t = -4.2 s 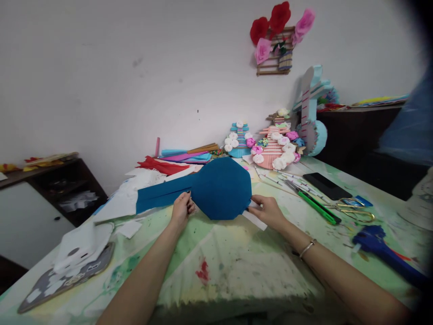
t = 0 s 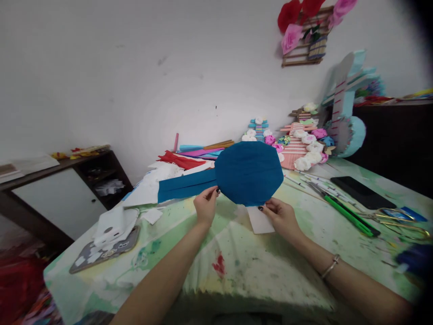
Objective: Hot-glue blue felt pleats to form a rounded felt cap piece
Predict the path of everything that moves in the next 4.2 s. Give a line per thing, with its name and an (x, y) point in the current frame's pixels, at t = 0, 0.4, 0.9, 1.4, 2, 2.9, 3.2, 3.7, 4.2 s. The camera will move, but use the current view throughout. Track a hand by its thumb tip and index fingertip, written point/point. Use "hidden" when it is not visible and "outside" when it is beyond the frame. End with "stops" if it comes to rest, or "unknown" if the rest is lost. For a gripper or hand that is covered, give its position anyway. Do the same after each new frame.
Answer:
round blue felt piece with white tab: (249, 173) (245, 173) (243, 173) (239, 172) (242, 172) (247, 181) (251, 207) stops
right hand: (260, 207)/(258, 204) (258, 212)/(257, 209) (278, 183)/(278, 181) (272, 178)/(275, 180) (280, 177)/(282, 179) (277, 186)/(278, 182) (281, 183)/(278, 180) (277, 187)/(278, 181) (276, 184)/(277, 188)

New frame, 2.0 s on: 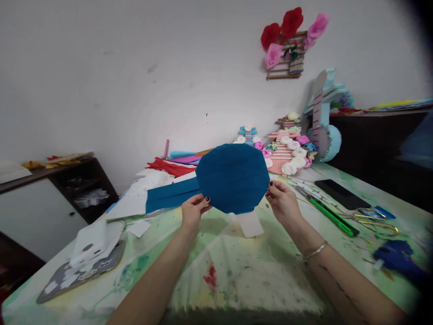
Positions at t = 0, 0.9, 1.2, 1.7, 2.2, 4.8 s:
round blue felt piece with white tab: (233, 179) (237, 187) (243, 213) (243, 213) (242, 214) (257, 265)
left hand: (212, 197)/(206, 196) (209, 197)/(205, 195) (209, 201)/(207, 199) (208, 197)/(208, 194) (213, 199)/(211, 196) (227, 213)/(224, 214)
right hand: (268, 182)/(270, 185) (266, 192)/(267, 187) (269, 189)/(267, 186) (266, 193)/(267, 186) (265, 189)/(266, 193) unknown

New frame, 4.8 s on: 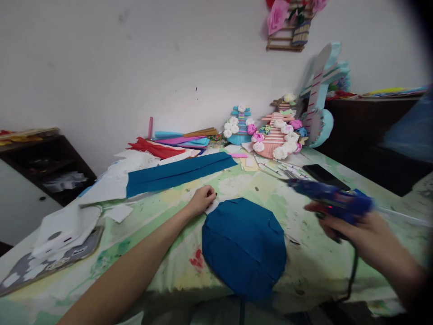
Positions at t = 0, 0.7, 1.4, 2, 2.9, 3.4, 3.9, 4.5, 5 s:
blue hot glue gun: hidden (262, 201) (263, 202) (276, 204) (337, 220) (381, 232) stops
left hand: (216, 196)/(213, 197) (221, 198)/(218, 199) (220, 199)/(215, 199) (217, 193)/(211, 198) (223, 194)/(215, 198) (242, 223)/(243, 206) (243, 226)/(244, 209) stops

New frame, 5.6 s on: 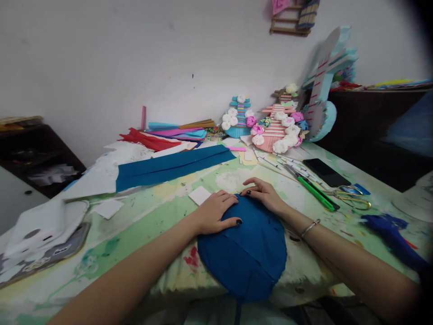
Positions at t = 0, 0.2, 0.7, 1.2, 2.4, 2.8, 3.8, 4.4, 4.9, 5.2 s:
round blue felt piece with white tab: (242, 244) (242, 244) (242, 244) (242, 244) (242, 244) (242, 244) (239, 243) (243, 203) (246, 204) (246, 193)
left hand: (243, 223)/(241, 205) (242, 223)/(241, 205) (243, 223)/(241, 205) (243, 223)/(242, 205) (243, 223)/(242, 206) (243, 222)/(242, 206) (202, 212)/(216, 194) (203, 201)/(210, 186) (207, 204)/(212, 187) (211, 201)/(212, 186)
right hand: (248, 193)/(245, 186) (247, 193)/(245, 186) (248, 194)/(245, 188) (250, 192)/(247, 184) (251, 187)/(248, 178) (249, 189)/(246, 180) (273, 172)/(275, 167) (271, 174)/(266, 180) (269, 177)/(268, 183) (272, 174)/(266, 179)

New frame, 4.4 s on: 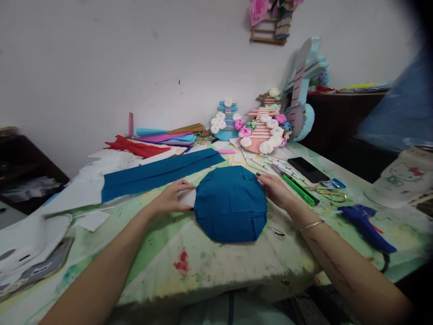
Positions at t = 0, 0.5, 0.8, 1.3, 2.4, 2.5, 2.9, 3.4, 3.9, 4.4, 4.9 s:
round blue felt piece with white tab: (231, 204) (234, 205) (233, 195) (225, 185) (222, 184) (223, 183) (226, 198) (222, 205) (222, 198) (222, 198) (217, 195)
blue hot glue gun: (360, 218) (360, 218) (360, 218) (360, 218) (360, 218) (360, 218) (360, 218) (360, 218) (361, 219) (405, 230) (285, 199)
left hand: (192, 206)/(198, 189) (196, 208)/(200, 191) (200, 205)/(201, 190) (199, 200)/(196, 188) (199, 200)/(193, 189) (199, 200)/(194, 189) (196, 207)/(195, 193) (189, 208)/(194, 193) (249, 233)/(246, 221) (246, 225)/(245, 225) (235, 216)/(238, 214)
right hand: (256, 175)/(252, 181) (253, 178)/(253, 183) (257, 174)/(252, 179) (248, 182)/(246, 185) (249, 184)/(250, 175) (253, 185)/(252, 175) (272, 207)/(272, 195) (368, 241)/(388, 235) (347, 223)/(374, 228) (355, 228)/(376, 233) (258, 210)/(266, 204)

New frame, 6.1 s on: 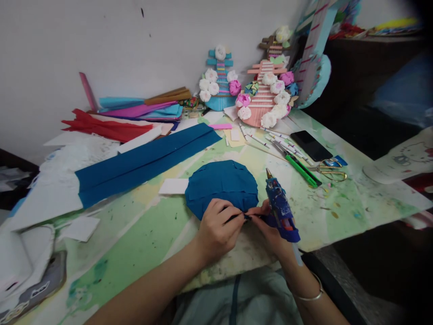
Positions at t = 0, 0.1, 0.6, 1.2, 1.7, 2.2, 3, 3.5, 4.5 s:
blue hot glue gun: (280, 205) (278, 205) (290, 214) (281, 224) (292, 218) (292, 217) (278, 229) (277, 230) (275, 232)
left hand: (243, 220)/(248, 220) (244, 220)/(249, 221) (240, 216)/(238, 223) (238, 219)/(237, 222) (241, 216)/(239, 220) (243, 224)/(245, 222) (236, 220)/(232, 225) stops
right hand: (250, 212)/(259, 210) (250, 213)/(258, 210) (279, 226)/(276, 218) (274, 235)/(276, 235) (277, 225)/(279, 231) (279, 225)/(282, 232) (272, 237)/(270, 232) (272, 237)/(268, 230) (272, 239)/(270, 239)

